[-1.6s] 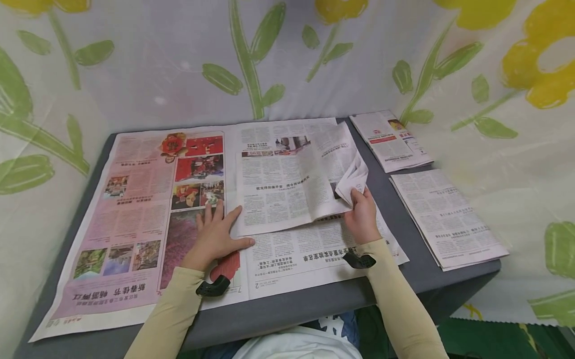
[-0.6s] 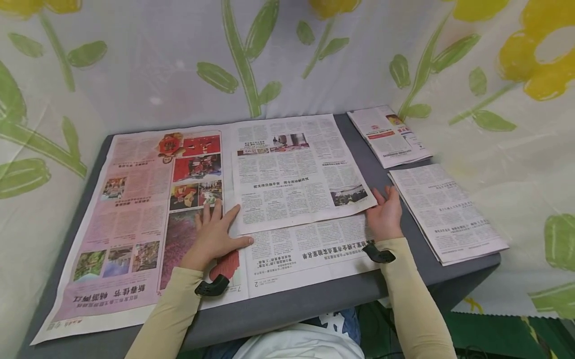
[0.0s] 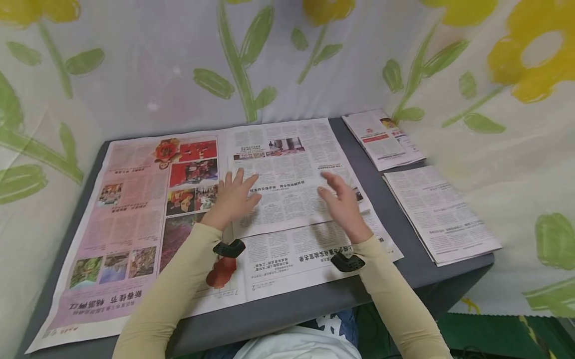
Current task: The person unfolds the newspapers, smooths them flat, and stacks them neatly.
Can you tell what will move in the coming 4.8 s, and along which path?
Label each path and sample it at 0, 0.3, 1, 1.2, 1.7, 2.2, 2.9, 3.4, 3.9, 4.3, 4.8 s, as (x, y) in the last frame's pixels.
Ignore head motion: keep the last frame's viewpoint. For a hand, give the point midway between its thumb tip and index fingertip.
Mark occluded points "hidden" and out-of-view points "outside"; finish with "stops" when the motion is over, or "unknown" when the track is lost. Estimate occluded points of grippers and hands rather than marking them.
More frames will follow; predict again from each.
newspaper with city skyline photos: (289, 185) (293, 185) (288, 188) (281, 190) (250, 190) stops
left hand: (254, 185) (266, 190) (262, 192) (257, 195) (256, 218) (262, 215) unknown
right hand: (317, 180) (275, 217) (271, 224) (272, 222) (279, 209) (281, 207) (293, 209) (303, 210) (303, 208) (301, 205) (295, 218)

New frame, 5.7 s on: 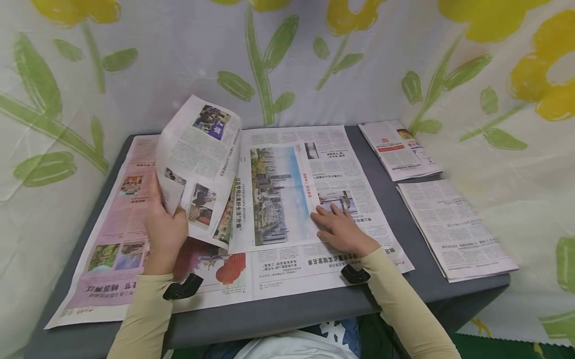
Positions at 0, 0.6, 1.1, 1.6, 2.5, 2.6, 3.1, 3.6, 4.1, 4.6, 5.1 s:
newspaper with city skyline photos: (243, 189) (241, 194) (238, 194) (236, 194) (234, 195) (235, 194) (235, 200) (234, 205) (248, 211) (256, 219) (254, 217)
left hand: (161, 188) (142, 212) (137, 223) (147, 231) (240, 177) (243, 178) unknown
right hand: (309, 223) (325, 224) (324, 223) (325, 223) (256, 218) (250, 223) unknown

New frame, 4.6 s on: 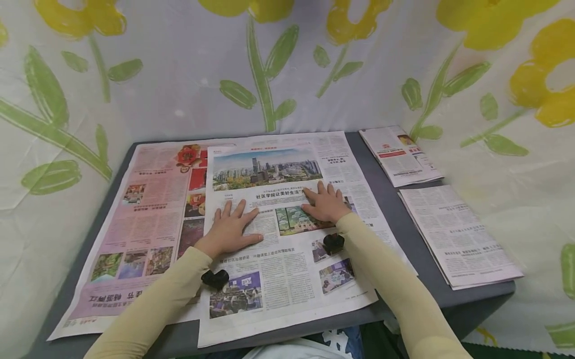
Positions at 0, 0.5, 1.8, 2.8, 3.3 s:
left hand: (255, 222) (254, 219) (201, 230) (197, 226) (202, 228)

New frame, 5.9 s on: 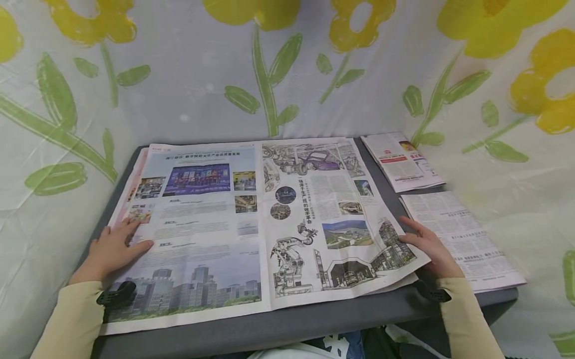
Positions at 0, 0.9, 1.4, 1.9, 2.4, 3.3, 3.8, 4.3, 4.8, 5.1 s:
folded newspaper with red masthead: (460, 236) (460, 236) (460, 236) (460, 236) (460, 236) (460, 236) (461, 238) (465, 236) (426, 163) (326, 154)
left hand: (142, 228) (141, 228) (174, 214) (242, 207) (234, 210) (174, 213) stops

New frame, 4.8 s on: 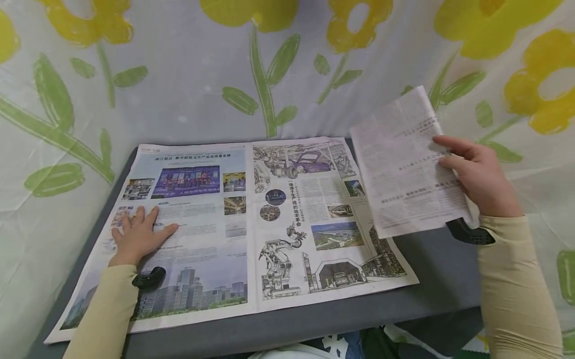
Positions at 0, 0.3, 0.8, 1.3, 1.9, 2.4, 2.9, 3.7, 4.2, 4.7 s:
folded newspaper with red masthead: (410, 165) (310, 155) (256, 214) (257, 215) (257, 216) (258, 217) (258, 216) (284, 207) (288, 213) (288, 215)
right hand: (426, 148) (339, 153) (277, 207) (275, 208) (275, 209) (251, 206) (224, 236) (320, 194) (354, 200) (334, 216)

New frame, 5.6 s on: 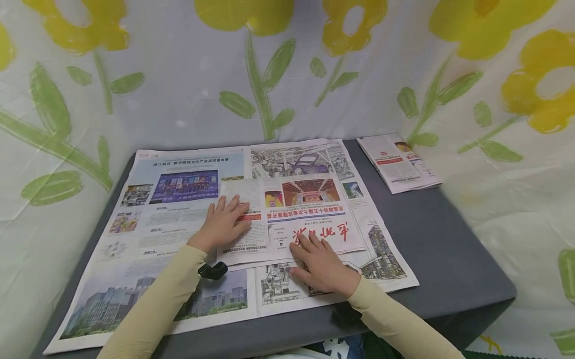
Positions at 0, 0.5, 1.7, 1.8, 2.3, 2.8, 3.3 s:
folded newspaper with red masthead: (287, 218) (277, 217) (272, 214) stops
left hand: (244, 213) (243, 232) (271, 245) (272, 244) (308, 238) (308, 235) (284, 209)
right hand: (287, 254) (296, 238) (301, 216) (303, 218) (317, 225) (319, 225) (310, 222)

